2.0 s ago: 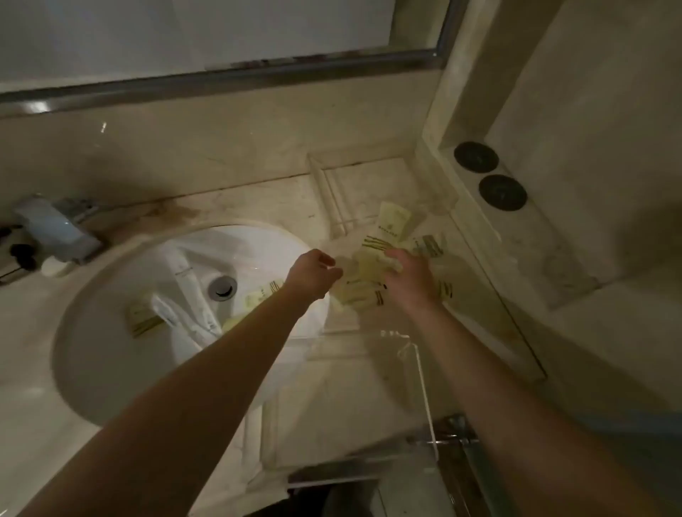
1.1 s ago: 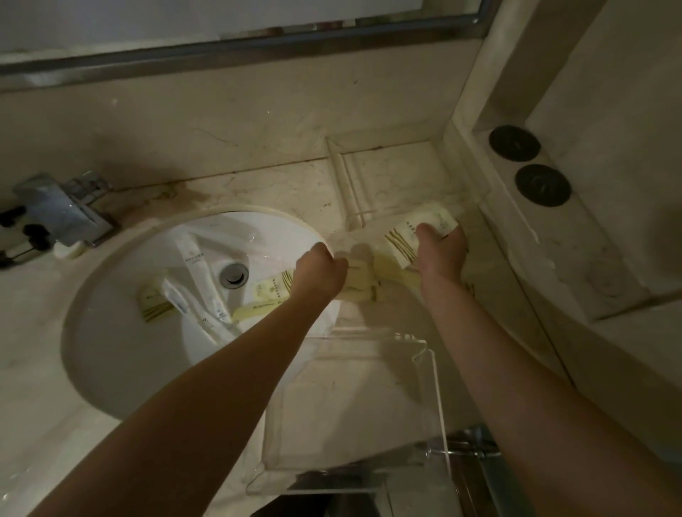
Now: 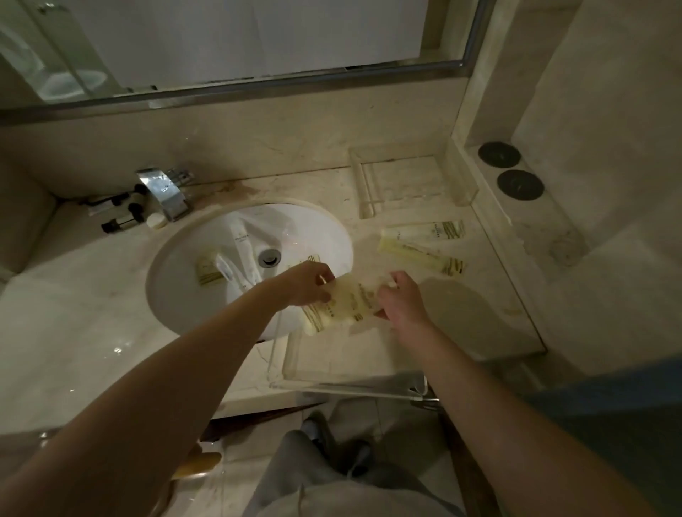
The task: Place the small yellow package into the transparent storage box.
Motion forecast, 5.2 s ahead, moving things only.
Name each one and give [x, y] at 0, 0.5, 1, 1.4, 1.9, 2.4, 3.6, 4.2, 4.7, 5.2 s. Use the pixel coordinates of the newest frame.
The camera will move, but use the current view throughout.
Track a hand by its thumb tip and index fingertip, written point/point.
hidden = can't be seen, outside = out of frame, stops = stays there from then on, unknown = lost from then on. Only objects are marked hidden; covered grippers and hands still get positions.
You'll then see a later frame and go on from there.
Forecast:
small yellow square packet: [368, 295] [367, 353] [364, 366] [360, 365] [368, 366] stops
small yellow square packet: [325, 308] [318, 351] [308, 366] [309, 369] [314, 362] stops
small yellow square packet: [303, 266] [303, 266] [303, 266] [303, 266] [303, 266] hidden [279, 265] [267, 257] [262, 243] [316, 247]
small yellow square packet: [208, 268] [208, 268] [208, 268] [208, 268] [208, 268] [208, 268] [221, 284] [216, 272] [221, 254] [265, 263]
left hand: [330, 297]/[332, 284] [313, 328]/[332, 326] [306, 348]/[323, 341] [314, 362]/[324, 326] [307, 283]/[301, 284] [228, 275]/[219, 265] [211, 276]/[208, 276] [212, 268]/[206, 263] [214, 248]/[214, 244] [263, 255]/[266, 241]
right hand: [382, 290]/[378, 278] [375, 343]/[373, 326] [372, 358]/[375, 339] [366, 361]/[376, 326] [348, 304]/[354, 298] [287, 263]/[290, 261] [286, 255]/[287, 254] [277, 254]/[278, 247] [274, 238]/[272, 236] [330, 240]/[324, 234]

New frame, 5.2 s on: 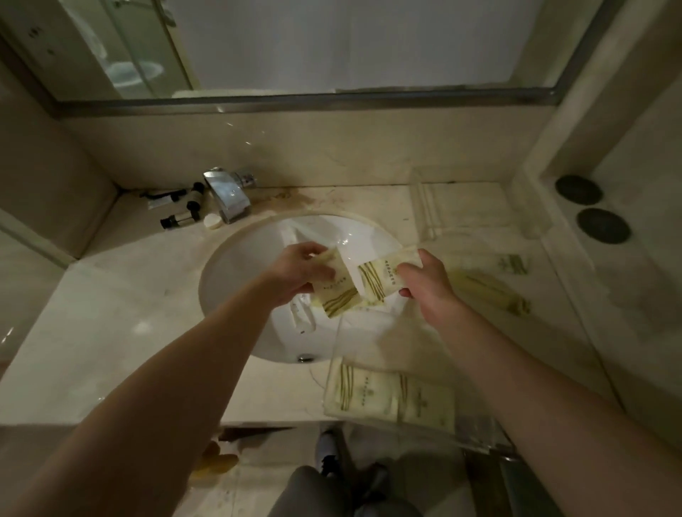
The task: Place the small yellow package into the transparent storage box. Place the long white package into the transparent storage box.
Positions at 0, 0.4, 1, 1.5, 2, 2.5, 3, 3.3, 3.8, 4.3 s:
small yellow square packet: [388, 275] [426, 356] [432, 408] [435, 407] [432, 413] [440, 414] stops
small yellow square packet: [335, 286] [371, 360] [373, 397] stops
left hand: [333, 278]/[335, 262] [382, 348]/[388, 347] [384, 392]/[394, 362] [381, 384]/[394, 365] [379, 388]/[388, 370] [389, 346]/[391, 341] [396, 300]/[399, 300] [447, 290]/[446, 282] [462, 267]/[462, 254] [464, 262]/[468, 256]
right hand: [403, 269]/[397, 262] [439, 347]/[435, 335] [422, 412]/[421, 372] [437, 407]/[424, 378] [416, 407]/[419, 379] [402, 354]/[410, 345] [423, 313]/[424, 317] [467, 312]/[466, 306] [491, 311]/[491, 293] [488, 315]/[490, 306]

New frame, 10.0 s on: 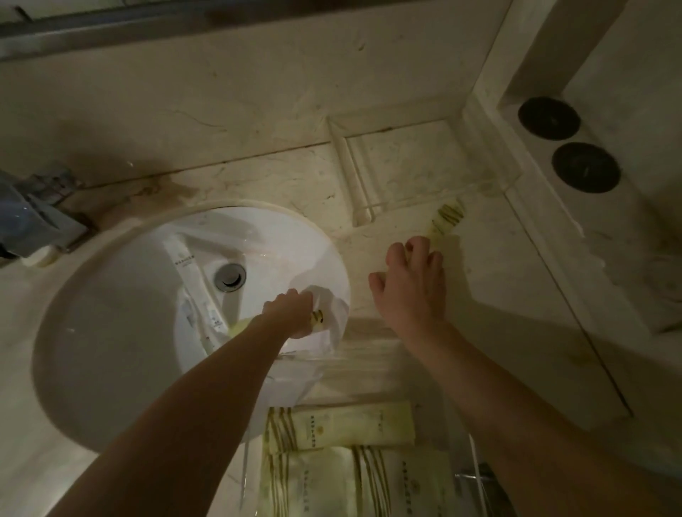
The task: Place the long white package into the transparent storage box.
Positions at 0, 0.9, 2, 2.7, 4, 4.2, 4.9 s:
long yellow packet: [437, 230] [395, 266] [382, 290] [312, 412] [350, 411] hidden hidden
long yellow packet: [279, 322] hidden hidden outside [372, 421] [360, 432] [352, 409]
left hand: [307, 322]/[306, 300] [319, 229]/[317, 218] [300, 235]/[303, 219] [182, 312]/[165, 307] [312, 373]/[300, 350] [306, 389]/[287, 361] [321, 397]/[291, 375]
right hand: [379, 273]/[397, 256] [386, 278]/[376, 261] [386, 279]/[385, 224] [333, 386]/[320, 388] [423, 347]/[425, 367] [407, 384]/[415, 395] [389, 383]/[404, 367]

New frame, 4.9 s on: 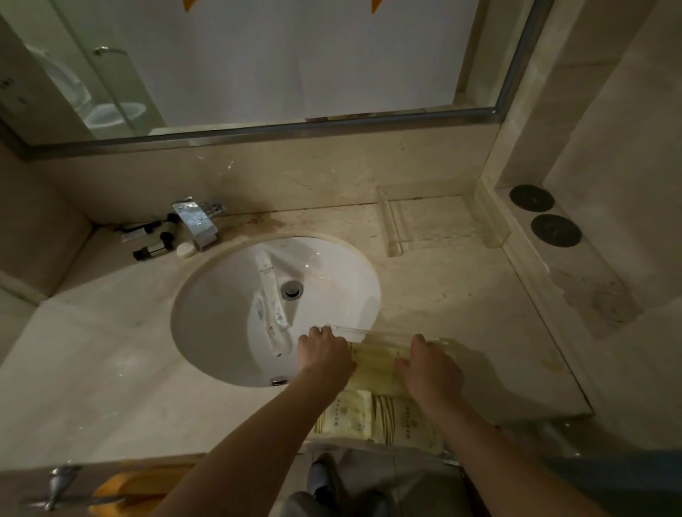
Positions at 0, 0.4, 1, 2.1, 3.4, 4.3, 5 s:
long white package: [269, 324] [269, 324] [269, 324] [270, 321] [334, 247] [356, 257] [362, 347]
long white package: [271, 289] [271, 289] [271, 289] [270, 283] [382, 233] [420, 249] [484, 313]
left hand: [353, 358]/[334, 344] [334, 326]/[324, 330] [248, 318]/[244, 320] [272, 315]/[264, 312] [328, 226]/[337, 224] [371, 251]/[368, 237] [391, 350]/[405, 346]
right hand: [401, 352]/[414, 347] [387, 332]/[394, 329] [278, 307]/[279, 307] [269, 302]/[265, 306] [382, 253]/[385, 231] [412, 258]/[420, 252] [477, 324]/[483, 321]

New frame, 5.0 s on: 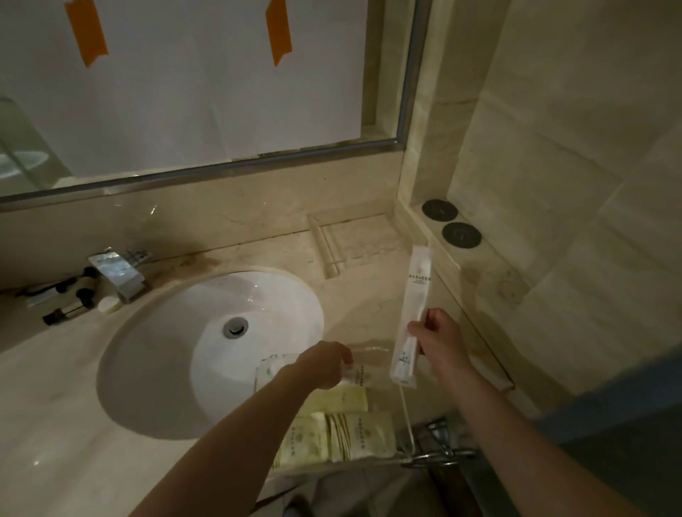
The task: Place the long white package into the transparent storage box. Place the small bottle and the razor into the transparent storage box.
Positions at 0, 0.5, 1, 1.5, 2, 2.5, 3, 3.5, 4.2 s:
long white package: [411, 316] [389, 328] [361, 369] [338, 389] [335, 381] [322, 384] [283, 398] hidden hidden
left hand: [338, 367]/[352, 361] [317, 356]/[328, 348] [285, 376]/[299, 375] [288, 394]/[293, 378] [290, 399]/[288, 367] [289, 395]/[283, 369] [178, 363]/[168, 349] [22, 351]/[11, 345] [68, 313]/[69, 310]
right hand: [408, 327]/[413, 323] [379, 343]/[384, 334] [349, 379]/[350, 375] [313, 403]/[311, 403] [336, 394]/[335, 392] [335, 383]/[344, 369] [223, 340]/[220, 333] [74, 338]/[75, 323] [55, 300]/[69, 295]

